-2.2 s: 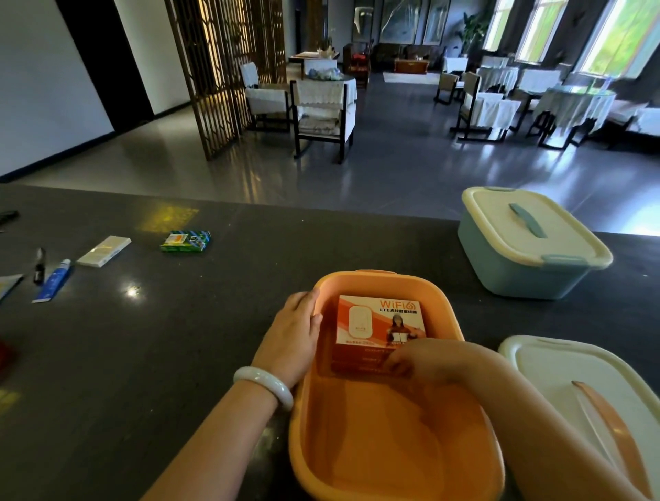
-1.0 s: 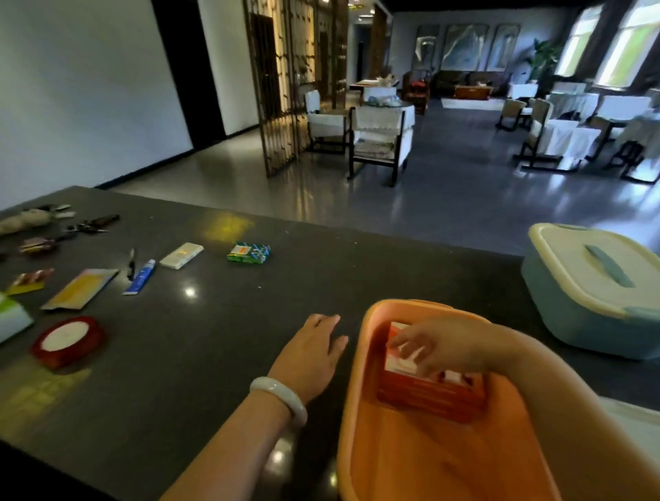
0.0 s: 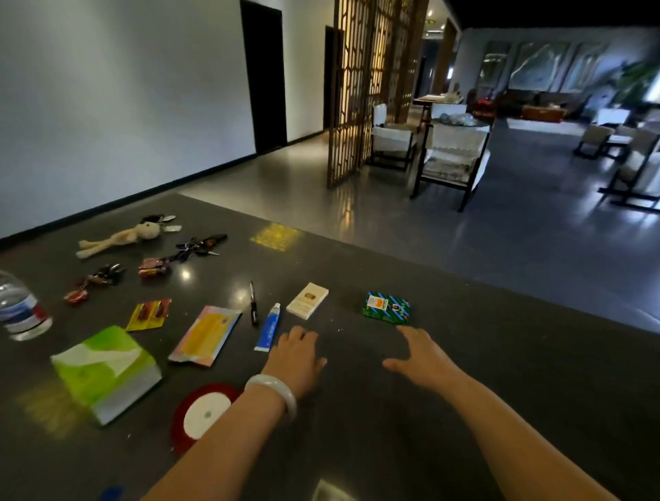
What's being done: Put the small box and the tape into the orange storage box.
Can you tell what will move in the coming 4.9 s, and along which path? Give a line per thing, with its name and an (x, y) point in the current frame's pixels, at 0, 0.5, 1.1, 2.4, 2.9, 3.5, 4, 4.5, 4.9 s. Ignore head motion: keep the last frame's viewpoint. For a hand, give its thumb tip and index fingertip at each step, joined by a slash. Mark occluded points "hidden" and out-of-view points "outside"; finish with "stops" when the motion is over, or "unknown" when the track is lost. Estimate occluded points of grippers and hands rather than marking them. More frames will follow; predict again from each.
cream cigarette box: (307, 301) (307, 301) (334, 321) (355, 404) (544, 415) outside outside outside outside
green and blue striped card box: (387, 307) (387, 307) (398, 361) (430, 411) outside outside outside outside outside
left hand: (326, 357)/(318, 330) (322, 305)/(308, 279) (336, 338)/(331, 313) (368, 429)/(348, 392) (578, 454)/(520, 377) outside outside outside outside
right hand: (381, 361)/(398, 323) (386, 326)/(401, 286) (421, 373)/(394, 334) (414, 435)/(454, 410) outside outside outside outside outside

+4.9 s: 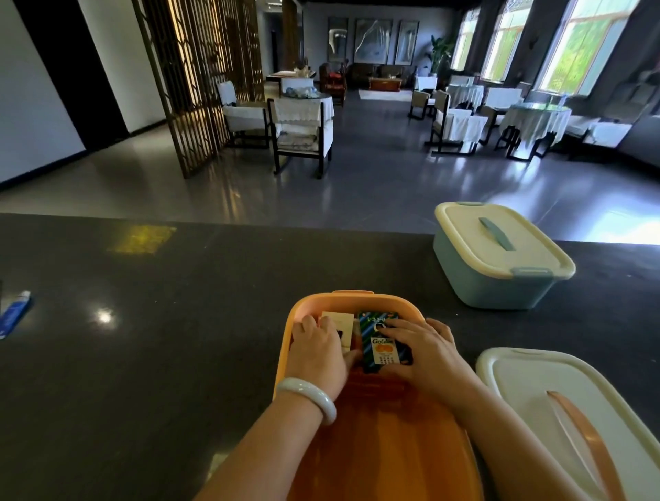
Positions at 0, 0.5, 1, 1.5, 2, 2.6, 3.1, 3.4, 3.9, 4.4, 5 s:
cream cigarette box: (338, 331) (338, 343) (340, 339) (340, 339) (340, 339) (329, 344) stops
red tape roll: outside outside outside outside outside outside outside outside outside outside (240, 280)
left hand: (361, 342)/(334, 317) (328, 360)/(347, 325) (337, 355)/(347, 324) (335, 356)/(347, 324) (339, 355)/(347, 322) (218, 344)/(211, 311) (6, 411)/(1, 370) outside outside outside (239, 340)/(203, 260)
right hand: (378, 362)/(377, 321) (377, 361)/(377, 319) (377, 361)/(376, 319) (376, 361)/(379, 318) (377, 359)/(379, 313) (244, 327)/(237, 290) (84, 359)/(72, 340) outside outside outside (242, 286)/(256, 281)

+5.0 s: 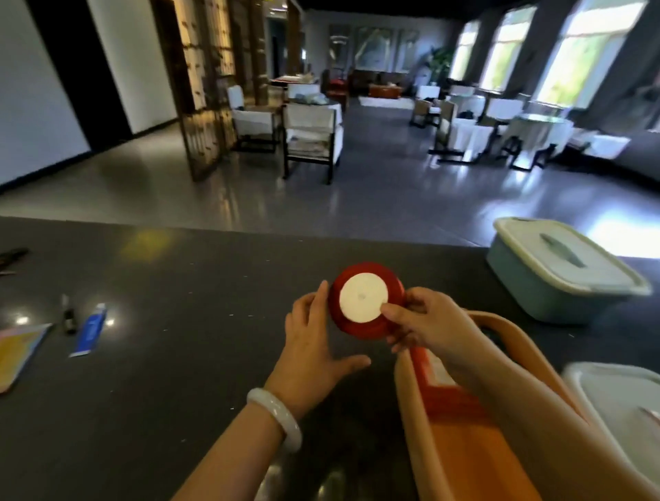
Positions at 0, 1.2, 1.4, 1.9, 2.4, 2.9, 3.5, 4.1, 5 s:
red tape roll: (365, 300) (436, 424) (431, 423) (420, 399) (419, 389) (416, 371) (413, 367) (415, 368) (422, 371)
left hand: (369, 360)/(328, 280) (414, 349)/(395, 322) (414, 348)/(395, 321) (413, 349)/(395, 321) (414, 347)/(394, 321) (413, 349)/(394, 321) (410, 350)/(393, 322) (411, 349)/(394, 322) (409, 340)/(390, 318)
right hand: (377, 307)/(383, 301) (441, 465)/(436, 421) (440, 462)/(429, 421) (423, 416)/(418, 401) (419, 402)/(422, 422) (419, 389)/(426, 420) (413, 394)/(418, 405) (415, 394)/(419, 402) (427, 377)/(432, 380)

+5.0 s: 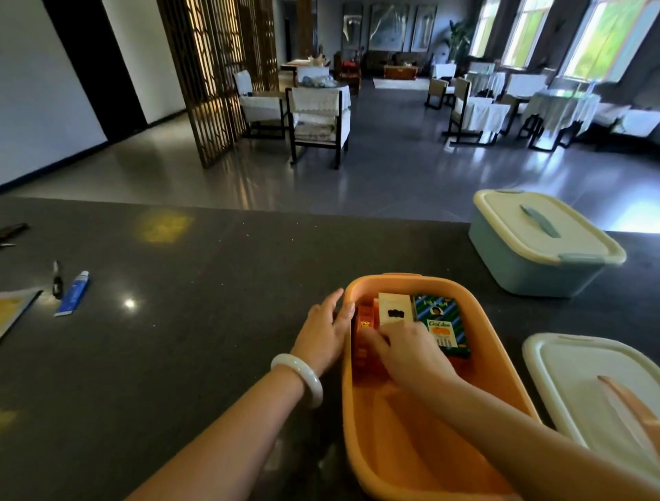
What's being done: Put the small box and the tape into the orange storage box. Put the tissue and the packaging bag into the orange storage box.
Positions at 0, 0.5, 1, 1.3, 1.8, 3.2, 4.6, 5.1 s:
green tissue pack: hidden outside outside outside outside outside (330, 284) (458, 372)
yellow and pink packaging bag: (12, 309) (12, 309) (12, 309) (12, 309) (12, 309) (20, 347) (434, 297) (512, 301)
left hand: (352, 301)/(341, 283) (238, 318)/(224, 280) (57, 402)/(22, 364) outside outside outside (348, 323)/(321, 235) (449, 426)/(473, 333)
right hand: (366, 336)/(375, 340) (277, 310)/(274, 284) (136, 349)/(136, 322) (73, 348)/(83, 321) outside outside/(19, 323) (438, 287)/(448, 272) (522, 312)/(527, 304)

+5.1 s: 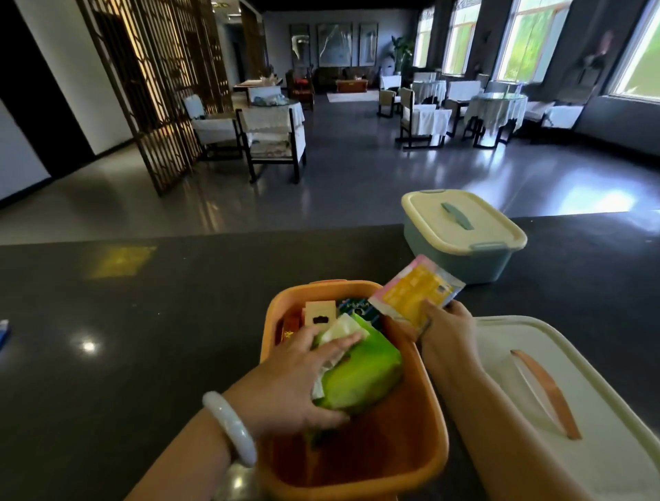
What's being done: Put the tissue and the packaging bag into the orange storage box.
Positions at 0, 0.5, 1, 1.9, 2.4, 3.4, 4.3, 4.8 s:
green tissue pack: (356, 367) (369, 405) (378, 405) (376, 395) (371, 393) (370, 413) stops
yellow and pink packaging bag: (417, 292) (400, 290) (394, 290) (389, 289) (386, 289) (362, 372) (373, 381) (376, 379)
left hand: (349, 420)/(364, 328) (347, 458)/(384, 375) (352, 446)/(389, 377) (360, 433)/(384, 368) (354, 430)/(370, 356) (326, 374)/(324, 340) (355, 411)/(369, 374) (356, 418)/(370, 363)
right hand: (423, 302)/(426, 294) (405, 297)/(409, 290) (402, 298)/(407, 287) (398, 297)/(403, 286) (393, 297)/(398, 285) (373, 332)/(367, 320) (383, 330)/(376, 317) (382, 329)/(376, 318)

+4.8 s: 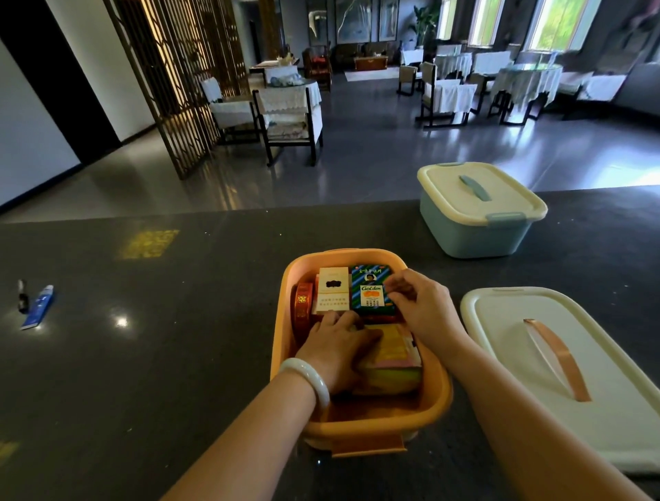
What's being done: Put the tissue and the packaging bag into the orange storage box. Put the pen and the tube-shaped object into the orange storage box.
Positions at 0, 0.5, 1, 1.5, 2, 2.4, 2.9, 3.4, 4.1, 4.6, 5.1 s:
yellow and pink packaging bag: (388, 347) (388, 348) (362, 345) stops
black pen: (23, 296) (23, 296) (23, 296) (23, 296) (23, 296) (23, 296) (23, 296) (11, 285) (65, 288) (223, 240) (324, 254)
blue tube with white cap: (38, 308) (38, 308) (38, 308) (38, 308) (38, 308) (38, 308) (38, 308) (58, 297) (105, 287) (267, 238) (376, 250)
left hand: (366, 374)/(381, 325) (370, 377)/(383, 328) (339, 335)/(360, 303) (181, 326)/(189, 285) outside outside outside (26, 296)/(30, 286) (50, 310)/(56, 293) (208, 258)/(216, 241) (313, 259)/(322, 252)
right hand: (393, 292)/(387, 282) (394, 293)/(387, 282) (380, 300)/(375, 287) (243, 292)/(228, 277) (43, 343)/(26, 323) outside (21, 312)/(46, 295) (49, 306)/(70, 292) (100, 293)/(106, 289) (263, 246)/(269, 242) (371, 259)/(377, 253)

